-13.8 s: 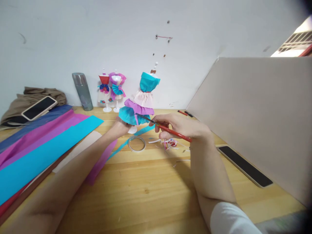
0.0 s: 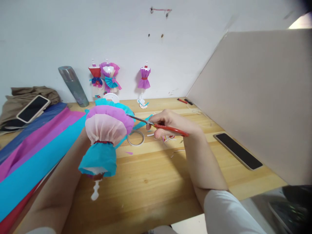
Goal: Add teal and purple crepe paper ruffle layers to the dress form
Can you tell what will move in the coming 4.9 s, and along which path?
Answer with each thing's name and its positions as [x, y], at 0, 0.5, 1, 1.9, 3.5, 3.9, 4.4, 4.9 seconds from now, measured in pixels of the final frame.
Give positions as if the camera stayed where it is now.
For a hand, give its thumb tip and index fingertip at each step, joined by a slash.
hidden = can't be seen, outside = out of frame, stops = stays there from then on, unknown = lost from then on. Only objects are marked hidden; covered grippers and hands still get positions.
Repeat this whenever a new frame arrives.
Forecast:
dress form with teal, pink and purple ruffled dress: hidden hidden [111, 88] [137, 93] [136, 84] [136, 84] [137, 85] hidden
scissors with red and yellow handles: [158, 126] [159, 123] [161, 117] [165, 120] [171, 123] [171, 121] stops
right hand: [150, 139]/[152, 134] [152, 132]/[148, 128] [158, 125]/[151, 123] [161, 129]/[155, 127] [155, 124]/[166, 121] [154, 122]/[165, 120] [153, 123]/[164, 121] [157, 122]/[168, 124]

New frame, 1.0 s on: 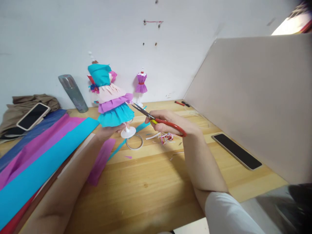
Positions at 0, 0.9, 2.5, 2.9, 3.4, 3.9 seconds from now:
dress form with teal, pink and purple ruffled dress: [109, 94] [134, 98] [133, 89] [133, 89] [134, 90] hidden
scissors with red and yellow handles: [157, 120] [161, 123] [167, 126] [167, 124] stops
left hand: [128, 122]/[128, 122] [135, 131]/[133, 136] [124, 121]/[125, 123] [126, 121]/[126, 122] [127, 120]/[128, 122] unknown
right hand: [153, 128]/[148, 126] [157, 132]/[152, 130] [152, 128]/[163, 124] [151, 126]/[162, 123] [150, 126]/[161, 124] [154, 125]/[165, 127]

